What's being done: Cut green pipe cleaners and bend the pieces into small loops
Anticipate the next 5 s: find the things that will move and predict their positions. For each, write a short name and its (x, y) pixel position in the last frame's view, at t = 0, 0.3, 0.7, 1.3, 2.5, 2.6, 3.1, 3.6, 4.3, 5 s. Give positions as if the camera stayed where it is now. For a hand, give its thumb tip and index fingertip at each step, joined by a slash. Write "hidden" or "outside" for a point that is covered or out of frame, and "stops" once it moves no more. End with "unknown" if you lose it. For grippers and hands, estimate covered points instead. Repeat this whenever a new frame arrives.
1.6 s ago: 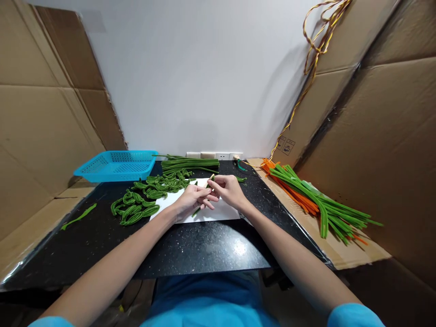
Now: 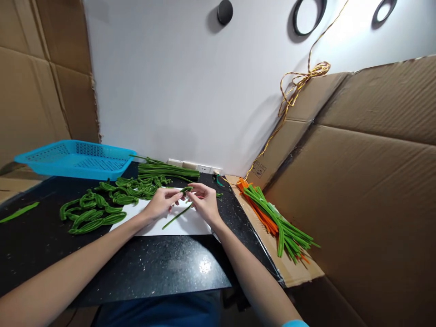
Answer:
left hand: (187, 194)/(187, 199) (189, 198)/(189, 198) (187, 198)/(186, 199) (185, 191)/(189, 189) (194, 203)/(192, 204) (194, 204)/(191, 204) (193, 199)/(193, 205) (192, 200)/(190, 207) (193, 201)/(191, 207) (192, 197)/(190, 197)
right hand: (187, 192)/(187, 187) (187, 194)/(188, 192) (184, 196)/(186, 195) (188, 192)/(188, 191) (194, 193)/(188, 194) (192, 194)/(187, 196) (194, 193)/(189, 192) (192, 195)/(187, 197) (191, 194)/(186, 196) (195, 193)/(187, 189)

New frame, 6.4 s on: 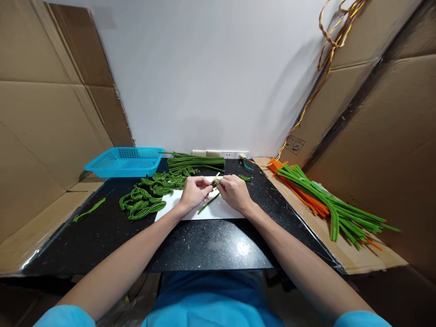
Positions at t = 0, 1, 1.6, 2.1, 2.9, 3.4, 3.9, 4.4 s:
folded green pipe cleaner piece: (215, 183) (214, 181) (212, 176) (210, 173) (217, 182) (217, 183) (216, 182) (210, 182)
left hand: (217, 187)/(212, 188) (216, 183)/(216, 184) (212, 179)/(210, 176) (207, 177)/(208, 170) (223, 190)/(218, 196) (224, 191)/(219, 198) (220, 191)/(218, 198) (210, 176)/(213, 185)
right hand: (217, 181)/(220, 189) (218, 179)/(214, 178) (217, 179)/(215, 174) (216, 180)/(214, 174) (222, 181)/(217, 178) (221, 181)/(216, 178) (219, 180)/(216, 179) (217, 182)/(217, 185)

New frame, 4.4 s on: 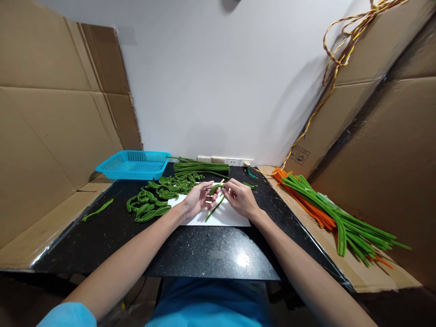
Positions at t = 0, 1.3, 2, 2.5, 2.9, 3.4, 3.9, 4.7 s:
folded green pipe cleaner piece: (215, 189) (212, 194) (212, 194) (213, 193) (226, 177) hidden hidden hidden
left hand: (216, 182)/(219, 192) (216, 190)/(212, 196) (217, 190)/(215, 196) (217, 186)/(218, 193) (216, 183)/(213, 190) (217, 210)/(213, 210) (220, 208)/(216, 210) (220, 207)/(217, 210)
right hand: (223, 189)/(222, 192) (221, 195)/(219, 196) (220, 195)/(218, 198) (222, 191)/(215, 188) (234, 179)/(231, 180) (237, 179)/(237, 188) (226, 195)/(220, 195) (221, 194)/(223, 197)

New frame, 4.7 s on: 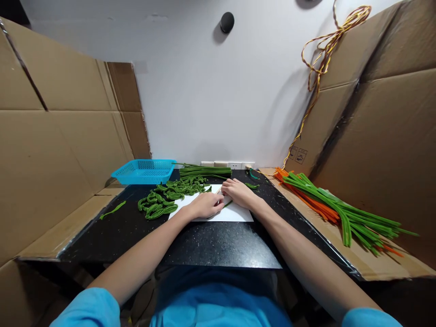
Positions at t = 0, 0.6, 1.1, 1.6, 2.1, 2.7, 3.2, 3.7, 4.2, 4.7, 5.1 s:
folded green pipe cleaner piece: hidden (227, 183) (221, 185) (224, 183) (219, 181) (221, 182) (222, 181) (222, 181) (222, 180) (224, 184) (219, 186)
left hand: (224, 205)/(221, 208) (223, 192)/(223, 191) (228, 187)/(227, 193) (224, 182)/(223, 189) (216, 177)/(213, 183) (216, 179)/(215, 183) (217, 179)/(217, 186) (217, 178)/(215, 184) (220, 182)/(220, 187) (226, 189)/(223, 196) (220, 186)/(218, 194)
right hand: (225, 193)/(227, 197) (227, 178)/(229, 180) (222, 182)/(222, 180) (231, 184)/(229, 186) (229, 183)/(229, 187) (230, 182)/(230, 185) (230, 177)/(230, 183) (228, 175)/(230, 182) (224, 179)/(223, 184) (222, 183)/(220, 181) (222, 189)/(219, 195)

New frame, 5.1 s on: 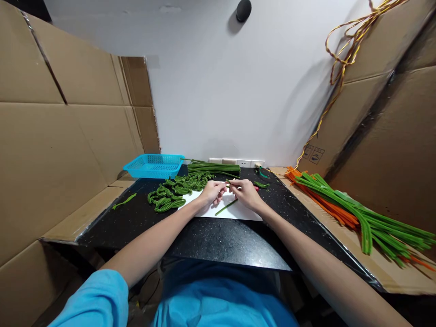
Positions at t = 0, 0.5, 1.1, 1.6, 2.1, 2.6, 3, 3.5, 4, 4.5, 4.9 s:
right hand: (231, 186)/(227, 192) (231, 189)/(232, 196) (227, 189)/(230, 195) (227, 183)/(229, 188) (228, 184)/(228, 189) (227, 185)/(227, 189) (229, 182)/(229, 186) (229, 185)/(226, 178) (231, 185)/(227, 182) (232, 184)/(227, 183) (229, 185)/(227, 186)

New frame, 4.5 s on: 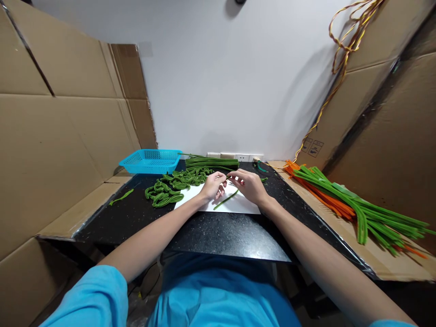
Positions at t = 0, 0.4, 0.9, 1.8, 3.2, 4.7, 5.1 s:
folded green pipe cleaner piece: (227, 176) (226, 176) (226, 177) (228, 173) (227, 173) (216, 175) (216, 177)
right hand: (231, 178)/(226, 177) (228, 179)/(226, 180) (230, 177)/(227, 178) (229, 172)/(230, 178) (233, 174)/(229, 173) (248, 170)/(251, 158) (264, 165)/(265, 158)

